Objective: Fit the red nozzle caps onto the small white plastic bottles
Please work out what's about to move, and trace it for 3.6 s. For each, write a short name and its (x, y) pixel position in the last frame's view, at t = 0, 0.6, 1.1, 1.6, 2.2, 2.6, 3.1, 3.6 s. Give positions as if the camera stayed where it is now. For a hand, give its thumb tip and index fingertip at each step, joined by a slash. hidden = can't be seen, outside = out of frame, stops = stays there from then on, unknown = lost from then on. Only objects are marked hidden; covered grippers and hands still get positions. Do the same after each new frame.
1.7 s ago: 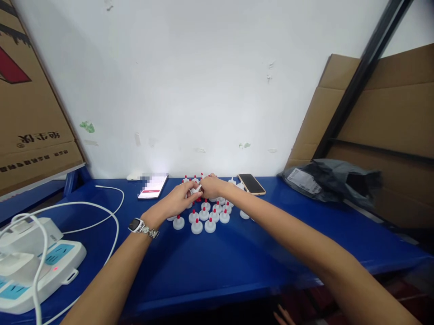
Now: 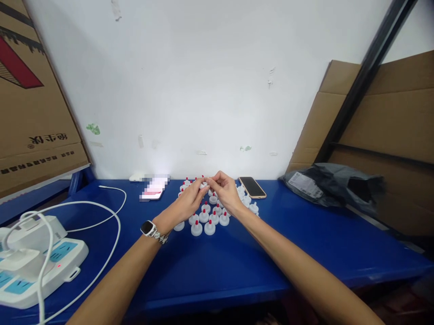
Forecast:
white plastic nozzle top: (204, 186) (207, 197) (207, 199) hidden hidden hidden hidden hidden
small red nozzle cap: (203, 178) (206, 190) hidden hidden hidden hidden hidden hidden
white plastic nozzle top: hidden hidden hidden hidden (229, 185) (195, 188) (190, 189) (199, 189)
left hand: (210, 187)/(212, 182) (200, 190)/(202, 191) (204, 191)/(204, 194) (213, 193)/(214, 195) (210, 191)/(211, 188) (200, 190)/(199, 187) (196, 190)/(195, 189) (203, 190)/(204, 190)
right hand: (207, 178)/(214, 183) (206, 192)/(206, 194) (216, 189)/(213, 189) (233, 187)/(230, 188) (231, 183)/(230, 184) (206, 186)/(204, 189) (201, 198)/(202, 199) (205, 182)/(206, 184)

